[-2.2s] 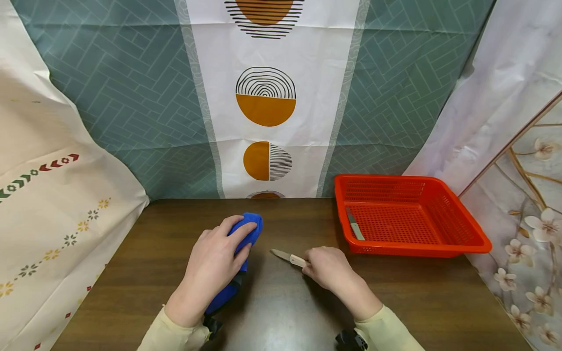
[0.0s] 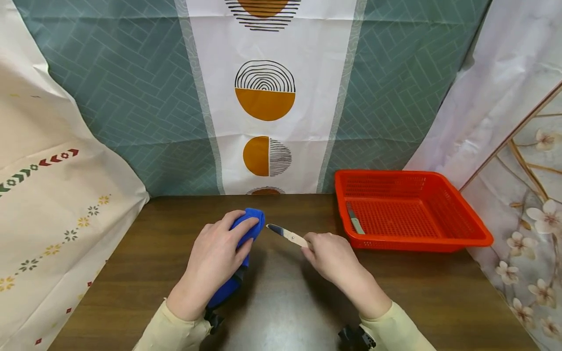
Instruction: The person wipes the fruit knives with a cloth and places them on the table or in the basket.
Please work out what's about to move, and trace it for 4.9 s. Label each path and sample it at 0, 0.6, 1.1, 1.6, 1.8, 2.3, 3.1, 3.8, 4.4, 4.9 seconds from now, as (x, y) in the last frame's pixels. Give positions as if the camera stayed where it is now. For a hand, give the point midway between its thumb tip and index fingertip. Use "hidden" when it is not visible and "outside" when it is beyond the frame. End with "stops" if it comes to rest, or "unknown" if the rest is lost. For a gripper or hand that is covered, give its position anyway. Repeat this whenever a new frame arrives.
blue cloth: (248, 234) (254, 234) (257, 234) (266, 242) (269, 245) (268, 246) (256, 237) (245, 233) (240, 231) (261, 240)
left hand: (253, 232) (257, 231) (258, 231) (269, 241) (271, 246) (270, 245) (259, 237) (249, 232) (245, 229) (263, 241)

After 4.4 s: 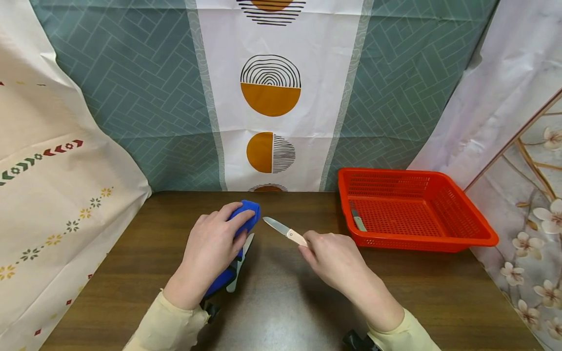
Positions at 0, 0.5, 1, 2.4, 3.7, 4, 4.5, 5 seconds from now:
blue cloth: (243, 225) (264, 235) (276, 243) (262, 237) (244, 227) (254, 230) (276, 243) (271, 238)
left hand: (248, 224) (266, 235) (276, 244) (265, 237) (248, 226) (258, 230) (277, 244) (272, 240)

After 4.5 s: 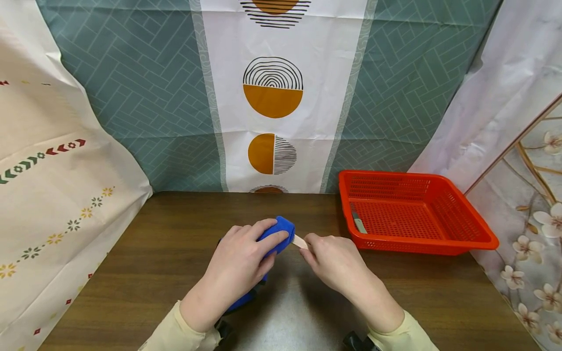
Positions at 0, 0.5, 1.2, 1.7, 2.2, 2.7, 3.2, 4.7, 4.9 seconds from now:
blue cloth: (278, 244) (272, 239) (272, 241) (264, 235) (255, 231) (248, 229) (244, 226) (249, 226) (250, 226)
cream-handled fruit knife: (298, 241) (292, 237) (292, 237) (291, 235) (291, 236) (291, 235) (292, 233) stops
left hand: (278, 245) (274, 240) (274, 242) (266, 236) (257, 232) (252, 228) (248, 225) (253, 225) (254, 226)
right hand: (303, 252) (302, 249) (302, 249) (302, 250) (303, 249) (304, 250) (303, 247) (303, 241) (303, 241)

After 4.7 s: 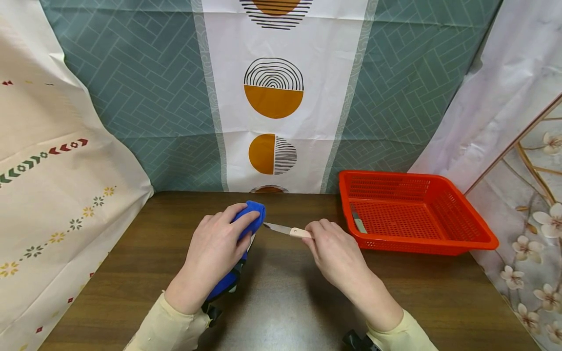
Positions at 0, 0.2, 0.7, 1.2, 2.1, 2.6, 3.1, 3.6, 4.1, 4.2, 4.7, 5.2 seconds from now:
blue cloth: (249, 225) (250, 225) (262, 230) (276, 240) (271, 238) (265, 235) (258, 231) (247, 226) (248, 225) (252, 227) (273, 238) (276, 242)
left hand: (253, 224) (254, 225) (265, 231) (277, 242) (272, 240) (268, 236) (261, 232) (252, 227) (252, 226) (256, 227) (273, 240) (277, 243)

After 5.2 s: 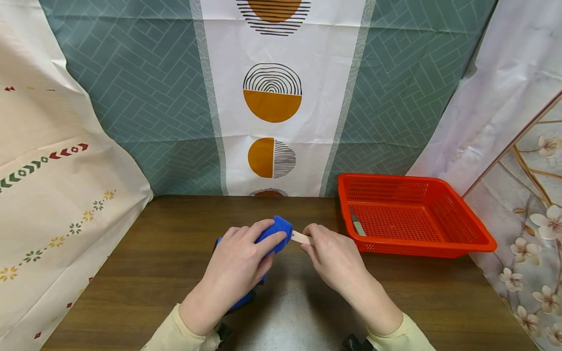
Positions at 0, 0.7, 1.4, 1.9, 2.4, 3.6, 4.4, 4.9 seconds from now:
blue cloth: (275, 245) (266, 239) (254, 232) (242, 227) (251, 230) (274, 244) (265, 239) (256, 234)
left hand: (276, 246) (269, 240) (257, 233) (245, 227) (255, 231) (276, 246) (267, 240) (259, 235)

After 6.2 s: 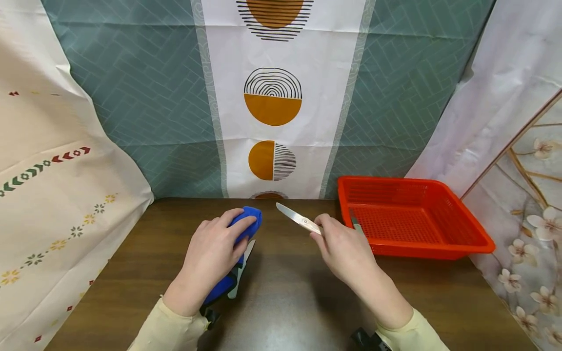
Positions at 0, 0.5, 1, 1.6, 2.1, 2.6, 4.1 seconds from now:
blue cloth: (246, 230) (251, 231) (255, 233) (255, 233) (259, 237) (266, 242) (268, 242)
cream-handled fruit knife: (300, 220) (330, 205) (370, 199) (380, 204) (380, 212) (378, 217) (373, 225)
left hand: (250, 230) (254, 230) (257, 232) (257, 233) (262, 237) (269, 242) (270, 242)
right hand: (313, 235) (342, 219) (380, 212) (387, 215) (386, 220) (384, 226) (380, 234)

